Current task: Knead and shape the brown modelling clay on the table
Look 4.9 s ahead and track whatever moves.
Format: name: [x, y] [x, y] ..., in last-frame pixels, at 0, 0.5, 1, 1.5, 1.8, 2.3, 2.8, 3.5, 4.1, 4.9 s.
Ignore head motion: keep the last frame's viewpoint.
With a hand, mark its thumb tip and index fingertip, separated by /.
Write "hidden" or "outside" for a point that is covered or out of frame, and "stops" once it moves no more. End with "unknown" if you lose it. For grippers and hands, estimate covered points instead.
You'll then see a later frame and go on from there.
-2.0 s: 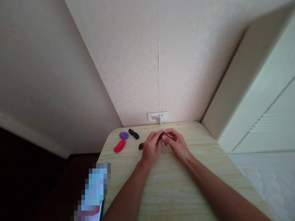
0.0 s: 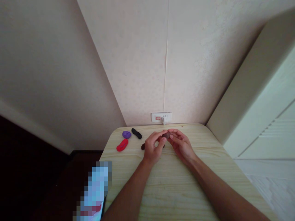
brown modelling clay lump: [165, 135] [166, 137] [165, 138] [165, 137] [165, 137] [167, 139] [167, 138] [167, 138] [165, 140] [169, 143]
left hand: [165, 138]/[167, 131] [167, 138]/[169, 134] [168, 139]/[169, 135] [167, 139]/[169, 136] [168, 139]/[170, 134] [168, 140]/[171, 135] [168, 140]/[170, 134] [169, 140]/[171, 133] [171, 141]/[170, 134] [174, 145]/[171, 137]
right hand: [170, 135]/[170, 131] [169, 135]/[169, 131] [168, 137]/[169, 132] [167, 138]/[169, 134] [168, 137]/[169, 134] [168, 137]/[168, 135] [168, 139]/[169, 134] [169, 136]/[167, 136] [170, 135]/[165, 139] [168, 136]/[165, 141]

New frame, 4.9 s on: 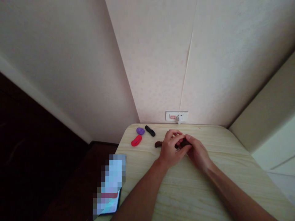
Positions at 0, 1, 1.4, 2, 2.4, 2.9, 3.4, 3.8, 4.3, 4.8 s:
brown modelling clay lump: [185, 144] [180, 143] [181, 142] [192, 145] [196, 146] [194, 146] [192, 151] [192, 150] [188, 148] [188, 140]
left hand: [190, 146]/[187, 138] [186, 141]/[188, 133] [185, 145]/[183, 131] [182, 144]/[181, 132] [181, 143]/[181, 133] [180, 142]/[180, 133] [180, 142]/[180, 133] [180, 142]/[180, 134] [181, 141]/[180, 134] [178, 140]/[179, 136]
right hand: [185, 136]/[181, 141] [186, 135]/[179, 139] [183, 137]/[181, 141] [189, 134]/[189, 152] [194, 131]/[191, 149] [193, 131]/[187, 141] [185, 142]/[188, 147] [186, 140]/[186, 144] [179, 141]/[181, 146] [191, 133]/[184, 137]

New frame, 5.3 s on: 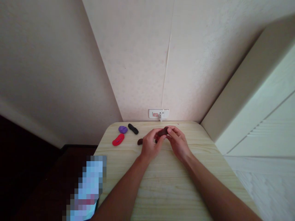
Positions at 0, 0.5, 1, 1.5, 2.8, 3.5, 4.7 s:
left hand: [164, 136]/[163, 130] [161, 133]/[162, 129] [161, 133]/[160, 127] [163, 133]/[163, 129] [161, 133]/[162, 127] [163, 134]/[163, 127] [166, 137]/[169, 134]
right hand: [168, 129]/[166, 128] [165, 132]/[163, 128] [165, 133]/[165, 130] [164, 134]/[163, 129] [167, 132]/[166, 128] stops

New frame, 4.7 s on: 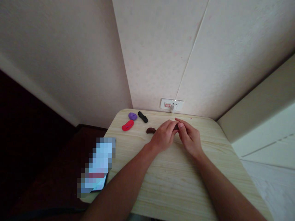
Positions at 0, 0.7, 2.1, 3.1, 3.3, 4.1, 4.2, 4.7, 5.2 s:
brown modelling clay lump: [177, 127] [176, 124] [177, 123] [177, 125] [179, 123] [181, 134] [181, 136] [181, 137] [184, 132]
left hand: [178, 129]/[181, 126] [175, 126]/[179, 124] [175, 124]/[172, 119] [179, 123]/[176, 124] [181, 126]/[177, 125] [182, 127]/[179, 130] [182, 127]/[180, 131] [184, 127]/[180, 131] [188, 134]/[182, 133]
right hand: [179, 124]/[174, 119] [180, 125]/[175, 116] [180, 126]/[182, 120] [183, 127]/[180, 125] [183, 127]/[182, 124] [184, 128]/[182, 131] [184, 128]/[182, 131] [183, 128]/[181, 130] [188, 125]/[184, 129]

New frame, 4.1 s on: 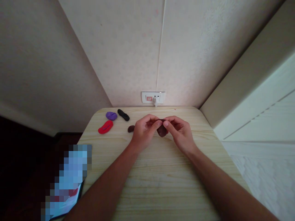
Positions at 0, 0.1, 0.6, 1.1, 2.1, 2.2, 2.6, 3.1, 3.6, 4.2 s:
left hand: [163, 121]/[160, 124] [163, 121]/[162, 126] [164, 121]/[161, 126] [169, 127]/[164, 127] [161, 118]/[160, 123] [160, 117]/[159, 123] [164, 121]/[162, 126] [161, 118]/[158, 118] [163, 121]/[163, 128] [162, 120]/[159, 125]
right hand: [163, 122]/[163, 125] [163, 122]/[163, 125] [163, 122]/[162, 124] [168, 118]/[166, 122] [162, 122]/[163, 125] [163, 121]/[164, 125] [163, 120]/[164, 127] [162, 123]/[165, 128] [170, 117]/[167, 125] [165, 120]/[164, 129]

